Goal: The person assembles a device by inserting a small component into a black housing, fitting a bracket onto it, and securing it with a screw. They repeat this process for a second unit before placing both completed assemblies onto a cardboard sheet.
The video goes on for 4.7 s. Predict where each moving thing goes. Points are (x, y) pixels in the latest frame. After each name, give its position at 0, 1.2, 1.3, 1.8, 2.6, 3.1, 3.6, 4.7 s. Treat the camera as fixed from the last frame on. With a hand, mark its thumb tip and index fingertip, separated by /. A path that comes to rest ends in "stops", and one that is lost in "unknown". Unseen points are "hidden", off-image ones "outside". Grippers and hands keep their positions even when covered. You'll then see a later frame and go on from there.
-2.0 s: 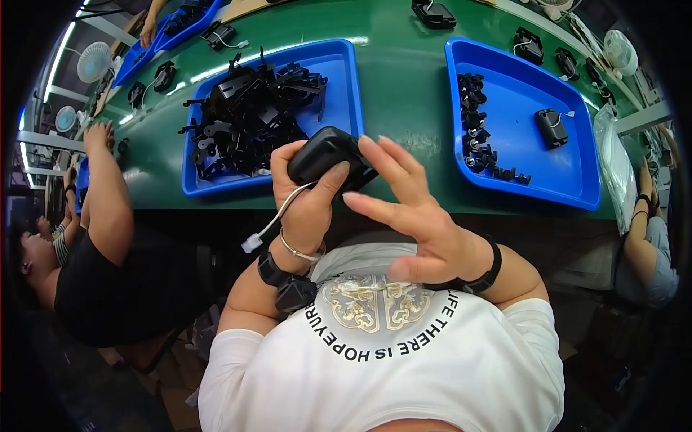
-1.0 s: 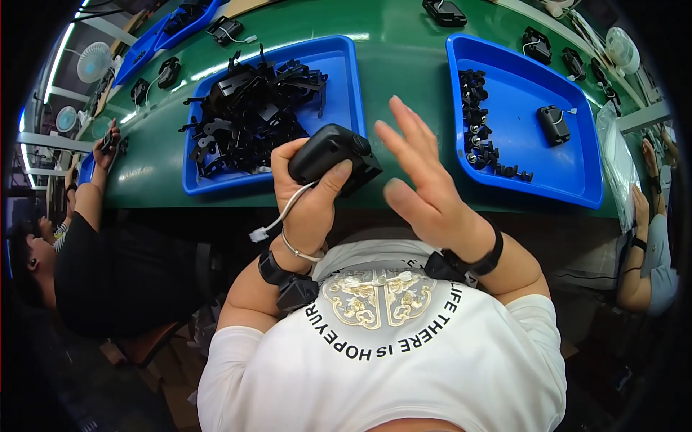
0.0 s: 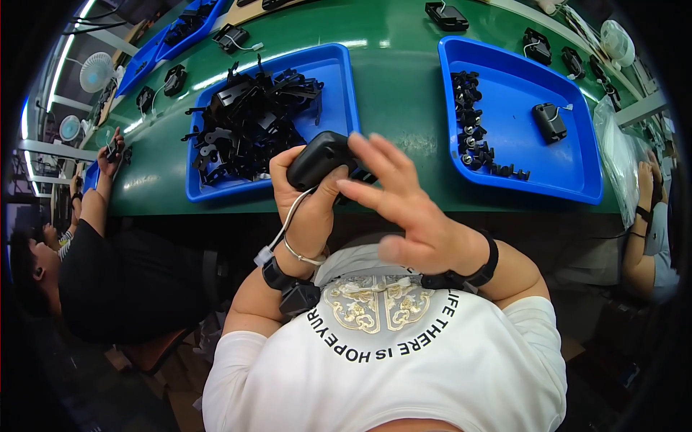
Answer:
black housing with bracket and white cable: (321, 161) (383, 244) (383, 238) (378, 223) (360, 212) (361, 211) (346, 193) (351, 197)
black knob screw: (522, 175) (522, 175) (523, 175) (537, 146) (394, 212) (391, 209) (386, 196) (388, 191)
left hand: (345, 172)/(308, 151) (383, 257)/(392, 207) (379, 247)/(391, 208) (368, 212)/(377, 184) (348, 194)/(344, 178) (364, 202)/(353, 181) (363, 205)/(341, 169) (367, 213)/(343, 176)
right hand: (369, 232)/(362, 150) (532, 162)/(538, 153) (534, 170)/(539, 162) (537, 158)/(536, 145) (400, 218)/(395, 203) (397, 212)/(397, 201) (390, 197)/(396, 202) (390, 188)/(394, 194)

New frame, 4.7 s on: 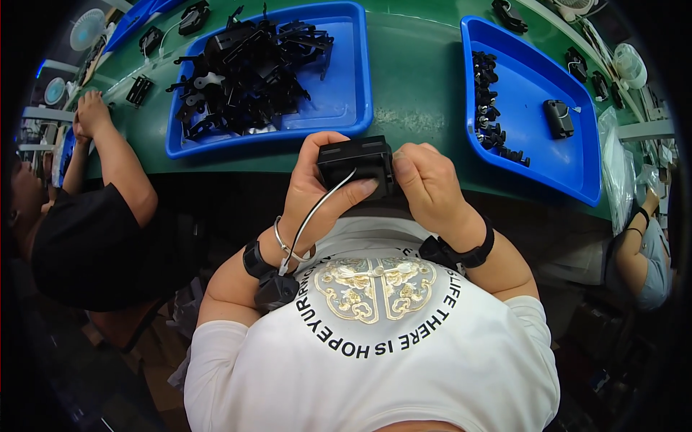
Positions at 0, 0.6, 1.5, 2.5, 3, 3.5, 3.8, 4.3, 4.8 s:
black housing with bracket and white cable: (355, 165) (365, 165) (334, 140) (338, 137) (341, 142) (346, 142) (338, 134) (347, 141) (348, 140)
black knob screw: (395, 164) (404, 155) (375, 122) (374, 117) (379, 122) (385, 126) stops
left hand: (371, 185)/(349, 142) (380, 191)/(364, 150) (359, 156)/(330, 130) (361, 153)/(330, 129) (359, 153)/(329, 127) (361, 151)/(330, 123) (357, 149)/(328, 122) (359, 155)/(335, 124) (353, 152)/(334, 122)
right hand: (398, 161)/(401, 169) (403, 137)/(403, 150) (375, 201)/(375, 127) (381, 208)/(406, 118) unknown

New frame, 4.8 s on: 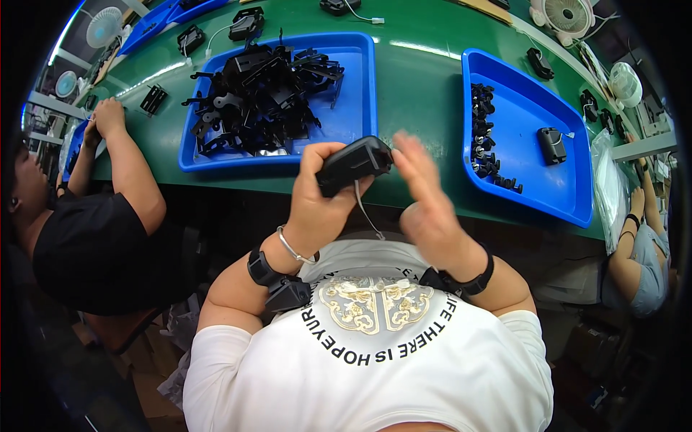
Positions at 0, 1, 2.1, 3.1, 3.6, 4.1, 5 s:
black housing with bracket and white cable: (353, 165) (384, 181) (381, 179) (501, 41) (535, 60) stops
black housing with white cable: hidden hidden hidden outside outside outside (357, 73)
black knob screw: (387, 157) (417, 172) hidden hidden hidden hidden hidden
left hand: (358, 178)/(341, 149) (362, 171)/(370, 144) (348, 168)/(359, 144) (363, 229)/(391, 186) (344, 220)/(366, 207) (343, 220)/(359, 214) (380, 160)/(365, 94)
right hand: (395, 221)/(397, 151) (413, 197)/(407, 154) (413, 179)/(405, 149) (521, 40)/(509, 37) (529, 45)/(533, 52) outside/(505, 1) (395, 118)/(377, 39)

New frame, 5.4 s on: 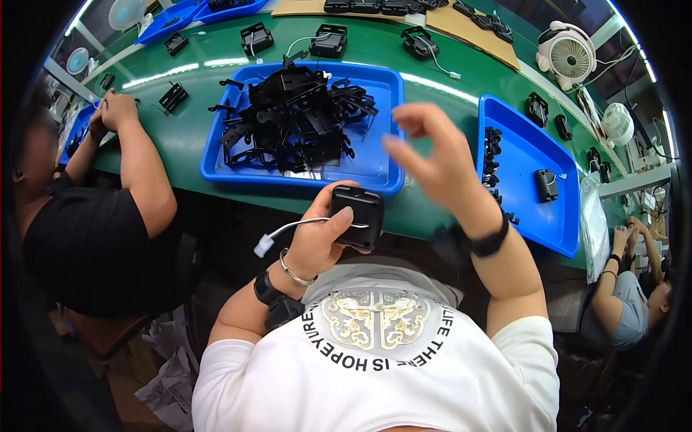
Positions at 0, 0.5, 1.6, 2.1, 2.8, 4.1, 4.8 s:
black housing with white cable: (356, 216) (345, 215) (383, 237) (392, 235) (394, 215) (402, 225) (404, 227)
black metal bracket: hidden (366, 102) (394, 280) (411, 270) (395, 253) (404, 262) (404, 265)
left hand: (353, 212)/(358, 183) (342, 213)/(349, 185) (385, 242)/(384, 211) (397, 229)/(391, 208) (394, 234)/(385, 188) (403, 252)/(397, 196) (407, 259)/(403, 202)
right hand: (387, 155)/(395, 114) (365, 119)/(378, 106) (433, 280)/(425, 272) (436, 270)/(426, 260) (440, 249)/(443, 241) (434, 242)/(440, 223) (426, 242)/(435, 228)

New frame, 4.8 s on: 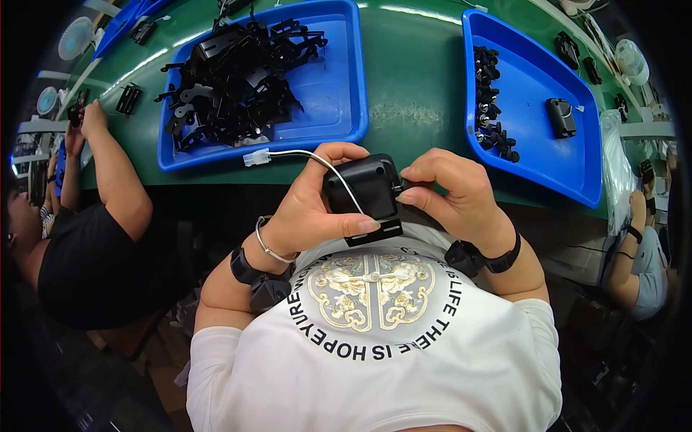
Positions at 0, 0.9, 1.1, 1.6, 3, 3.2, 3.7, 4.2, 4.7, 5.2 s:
black housing with white cable: (362, 189) (358, 180) (358, 180) (360, 180) (319, 143) (319, 150) (314, 138) (314, 135) (309, 135) (305, 135)
black metal bracket: (374, 232) (371, 224) (371, 224) (372, 225) (350, 172) (361, 173) (358, 155) (354, 159) (349, 161) (344, 163)
black knob screw: (403, 185) (400, 179) (404, 184) (403, 180) (356, 132) (357, 137) (348, 125) (349, 120) (334, 123) (339, 120)
left hand: (376, 225)/(365, 153) (375, 205)/(358, 145) unknown
right hand: (402, 199)/(411, 180) (404, 183)/(410, 173) (405, 187)/(409, 176) (402, 186)/(406, 170) (395, 221)/(370, 142) (391, 200)/(372, 122) (379, 247)/(342, 154) (382, 177)/(377, 89) (375, 223)/(353, 125) (362, 207)/(344, 124)

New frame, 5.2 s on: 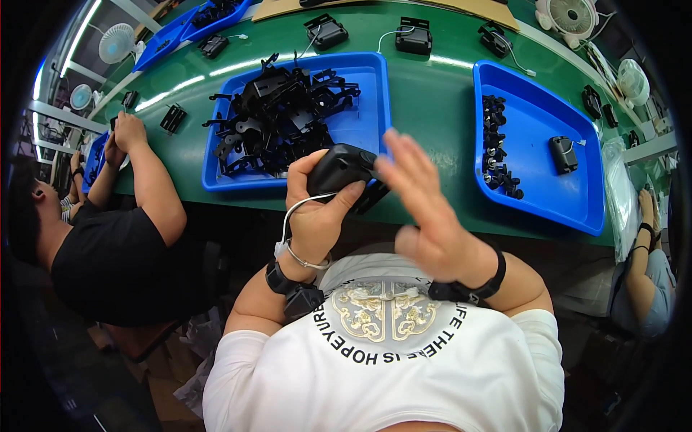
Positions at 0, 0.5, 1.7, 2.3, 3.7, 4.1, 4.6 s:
black housing with white cable: (341, 173) (346, 176) (376, 214) (382, 244) (371, 216) (374, 216) (365, 200)
black metal bracket: (372, 198) (377, 201) (399, 250) (387, 225) (367, 186) (370, 188) (361, 177)
black knob screw: (371, 161) (374, 163) (382, 199) hidden hidden hidden hidden
black knob screw: hidden hidden (523, 192) (511, 183) (404, 225) (405, 224) (402, 207)
left hand: (361, 186)/(327, 154) (366, 191)/(332, 156) (385, 256)/(378, 190) (383, 259)/(388, 220) (375, 216)/(368, 186) (380, 215)/(371, 186) (375, 206)/(360, 175)
right hand: (386, 233)/(374, 164) (393, 211)/(390, 142) (394, 218)/(391, 176) (517, 184)/(516, 170) (402, 241)/(412, 220) (401, 235)/(416, 224) (412, 206)/(412, 201)

